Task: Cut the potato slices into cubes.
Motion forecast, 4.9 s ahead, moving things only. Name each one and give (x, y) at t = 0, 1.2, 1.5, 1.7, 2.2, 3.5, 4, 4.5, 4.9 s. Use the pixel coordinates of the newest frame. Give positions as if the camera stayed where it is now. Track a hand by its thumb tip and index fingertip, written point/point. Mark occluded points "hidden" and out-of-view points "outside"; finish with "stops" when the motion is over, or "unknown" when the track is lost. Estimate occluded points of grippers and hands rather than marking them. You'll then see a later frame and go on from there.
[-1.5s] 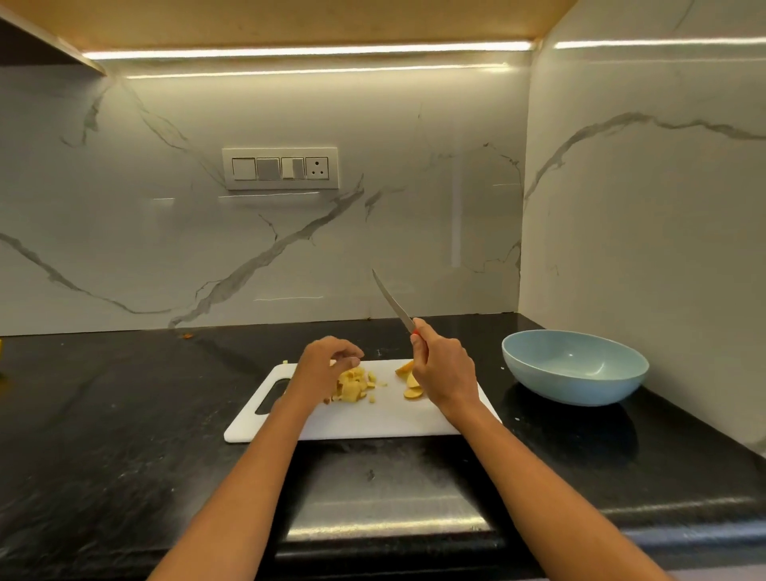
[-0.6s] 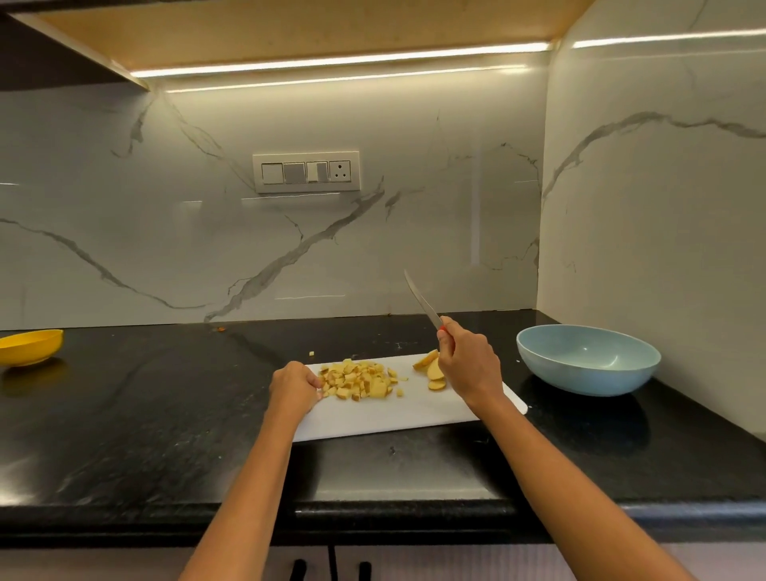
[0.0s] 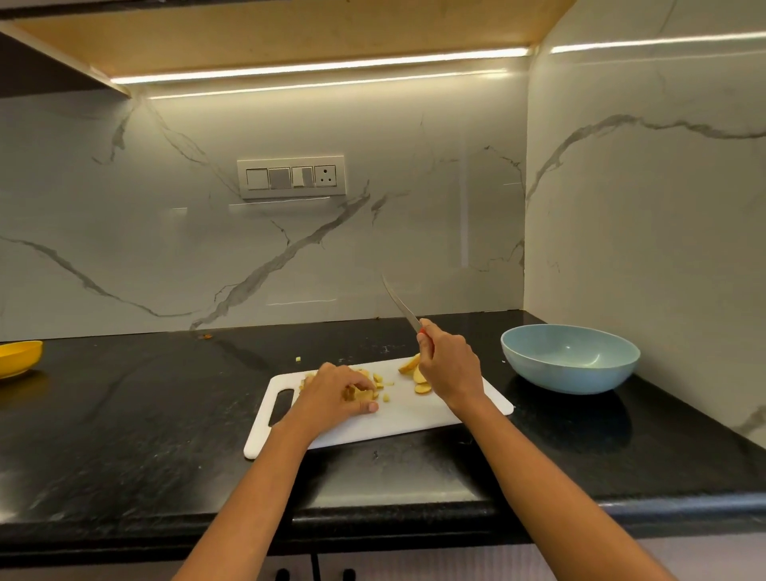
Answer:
red-handled knife: (409, 316) (416, 318) (415, 319) (416, 318) (423, 318) (439, 316) (412, 383) (423, 406) (418, 402)
pile of diced potato: (351, 386) (344, 387) (335, 386) (335, 382) (341, 383) (329, 387) stops
left hand: (378, 402)/(376, 384) (364, 378)/(381, 371) (394, 390)/(395, 385) (374, 370)/(384, 367) (384, 385)/(380, 383) (393, 393)/(405, 394) (403, 399)/(398, 394) stops
right hand: (420, 329)/(419, 318) (424, 329)/(425, 315) (424, 329)/(425, 315) (423, 327)/(425, 312) (429, 329)/(429, 319) (446, 329)/(443, 328) (433, 402)/(429, 391) (432, 427)/(435, 414) (430, 423)/(428, 408)

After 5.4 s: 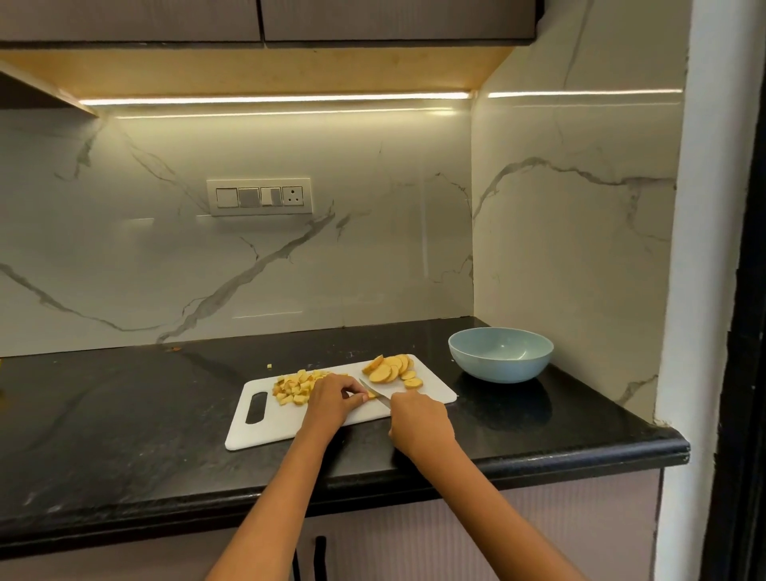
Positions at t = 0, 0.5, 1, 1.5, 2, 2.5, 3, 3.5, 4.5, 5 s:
red-handled knife: (382, 398) (384, 389) (379, 399) (380, 384) (391, 363) (380, 384) (380, 400) (377, 401) stops
left hand: (366, 396)/(367, 393) (365, 393)/(362, 387) (362, 394)/(366, 391) (364, 393)/(365, 393) (355, 396)/(381, 387) (362, 396)/(360, 378) (363, 396)/(362, 384) (361, 396)/(362, 391) (361, 396)/(361, 394) (352, 395)/(354, 391)
right hand: (393, 413)/(393, 405) (388, 412)/(393, 401) (385, 417)/(388, 404) (389, 407)/(390, 387) (404, 382)/(400, 364) (395, 403)/(391, 389) (388, 414)/(388, 404) (380, 420)/(387, 404) stops

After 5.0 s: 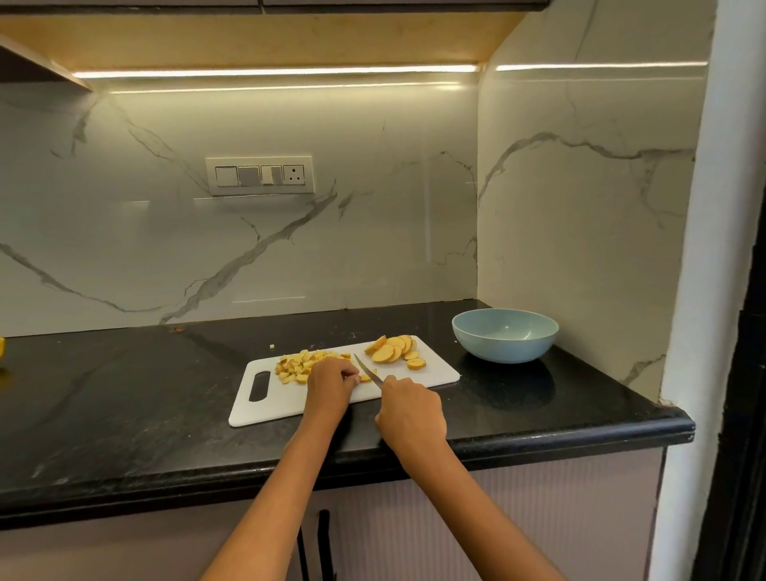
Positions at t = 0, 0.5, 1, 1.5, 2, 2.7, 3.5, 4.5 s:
red-handled knife: (375, 377) (366, 377) (389, 360) (378, 317) (387, 296) (391, 297) (395, 292) (402, 294)
left hand: (355, 374)/(357, 370) (357, 374)/(358, 375) (361, 372)/(360, 371) (372, 361)/(366, 362) (321, 340)/(340, 333) (341, 346)/(333, 350) (361, 356)/(374, 323) (388, 374)/(373, 352)
right hand: (381, 399)/(385, 384) (377, 391)/(373, 379) (395, 381)/(400, 362) (386, 331)/(387, 321) (394, 308)/(396, 296) (398, 308)/(400, 297) (401, 301)/(403, 290) (407, 306)/(409, 296)

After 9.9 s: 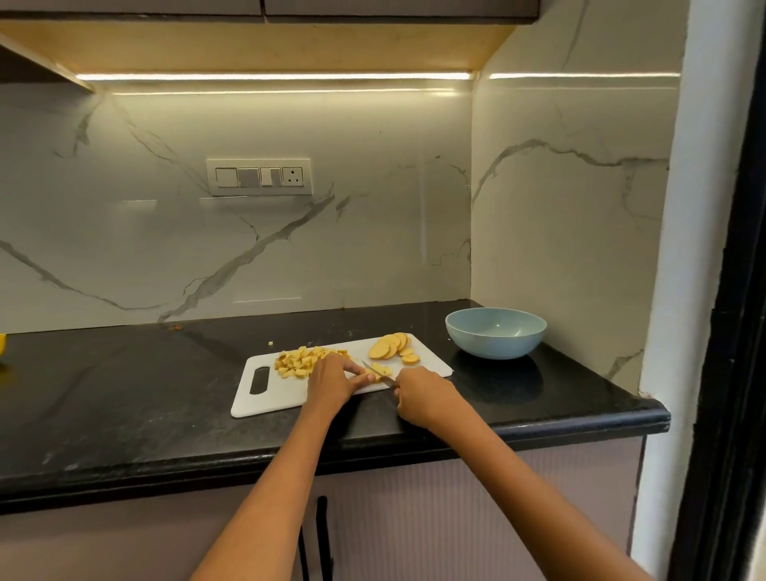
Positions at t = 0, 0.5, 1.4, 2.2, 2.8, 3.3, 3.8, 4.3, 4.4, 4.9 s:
red-handled knife: (387, 380) (382, 374) (377, 379) (405, 317) (409, 312) stops
left hand: (373, 374)/(365, 373) (359, 367)/(361, 367) (365, 372)/(365, 372) (403, 375)/(386, 349) (405, 366)/(388, 351) (394, 366)/(395, 355) (385, 356)/(395, 366) (381, 354)/(394, 366) (376, 356)/(393, 357) (368, 384)/(404, 369)
right hand: (397, 393)/(399, 391) (389, 389)/(392, 385) (390, 394)/(388, 384) (411, 325)/(413, 312) (415, 321)/(417, 307) stops

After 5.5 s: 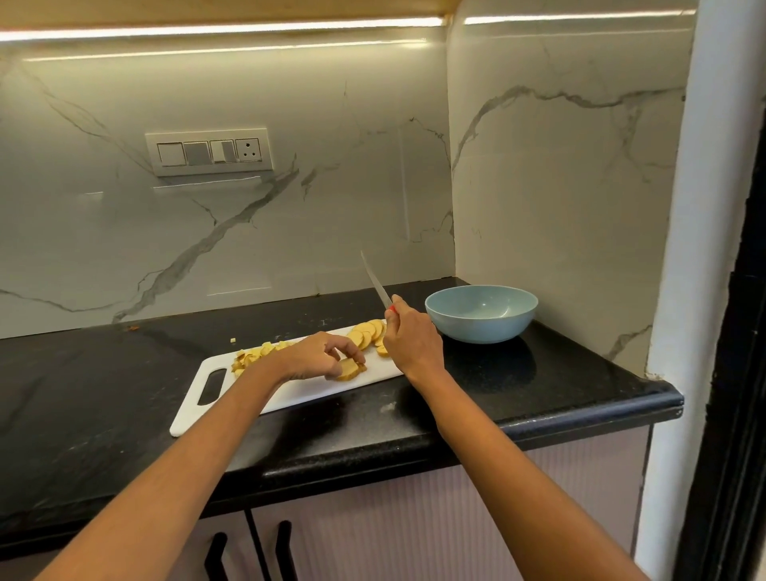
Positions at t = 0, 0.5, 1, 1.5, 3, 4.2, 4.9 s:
red-handled knife: (383, 295) (354, 326) (331, 338) (327, 342) (354, 367) (352, 373) (345, 373)
stack of round potato slices: (347, 369) (346, 370) (346, 371) (340, 369) (336, 368) (332, 368) (330, 371)
left hand: (340, 378)/(365, 364) (345, 377)/(359, 349) (347, 374)/(354, 348) (357, 370)/(353, 355) (338, 370)/(332, 351) (337, 371)/(327, 352) (335, 373)/(329, 357)
right hand: (386, 307)/(394, 289) (365, 362)/(374, 295) (359, 359)/(355, 294) (352, 359)/(355, 293) (370, 378)/(373, 376) (362, 389)/(366, 380) (353, 394)/(359, 381)

